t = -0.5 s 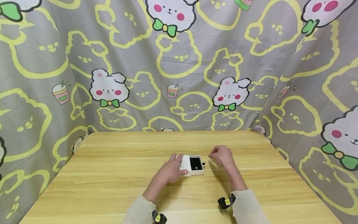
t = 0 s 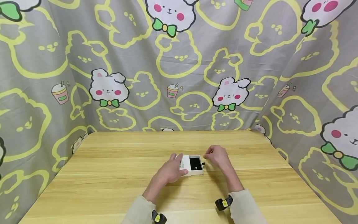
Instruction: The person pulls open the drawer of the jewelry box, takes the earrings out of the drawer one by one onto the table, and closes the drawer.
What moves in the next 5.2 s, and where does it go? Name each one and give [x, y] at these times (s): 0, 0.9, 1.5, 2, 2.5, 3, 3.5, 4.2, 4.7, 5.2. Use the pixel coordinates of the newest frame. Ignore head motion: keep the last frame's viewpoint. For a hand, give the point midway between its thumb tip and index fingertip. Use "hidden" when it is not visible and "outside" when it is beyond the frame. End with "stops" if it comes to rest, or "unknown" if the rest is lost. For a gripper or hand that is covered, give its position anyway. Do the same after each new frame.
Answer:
right hand: [207, 158] [201, 159] [198, 163] [197, 165] [196, 169] stops

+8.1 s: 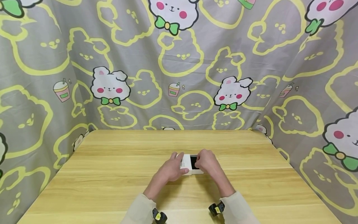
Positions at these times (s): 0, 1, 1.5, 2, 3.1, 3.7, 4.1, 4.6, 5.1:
small earring: hidden [198, 166] [199, 164] [199, 163] [202, 162] [205, 160] [206, 161] [209, 160] [211, 160]
right hand: [199, 167] [201, 166] [202, 163] [201, 162] [204, 160] [207, 160] [208, 160] [210, 159] [214, 159]

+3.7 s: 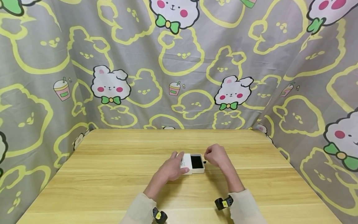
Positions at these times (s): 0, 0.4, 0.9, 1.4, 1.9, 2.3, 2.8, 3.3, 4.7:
small earring: [205, 160] [207, 160] [209, 159] [212, 160] [215, 158] [217, 158] [220, 158] stops
right hand: [208, 159] [209, 159] [211, 158] [214, 158] [217, 157] [219, 157] [223, 157] [226, 159] [226, 160]

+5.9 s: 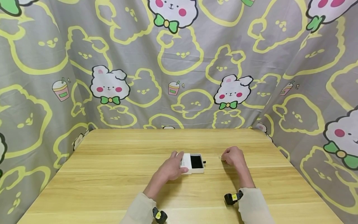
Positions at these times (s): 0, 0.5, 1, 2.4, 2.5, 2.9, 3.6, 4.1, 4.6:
right hand: [225, 160] [223, 158] [222, 155] [205, 157] [204, 157] [203, 159] [202, 162] stops

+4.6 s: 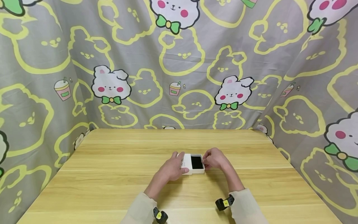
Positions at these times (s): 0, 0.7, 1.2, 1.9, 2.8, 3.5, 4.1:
right hand: [203, 163] [203, 163] [203, 163] [201, 163] [199, 163] [195, 163] [194, 164]

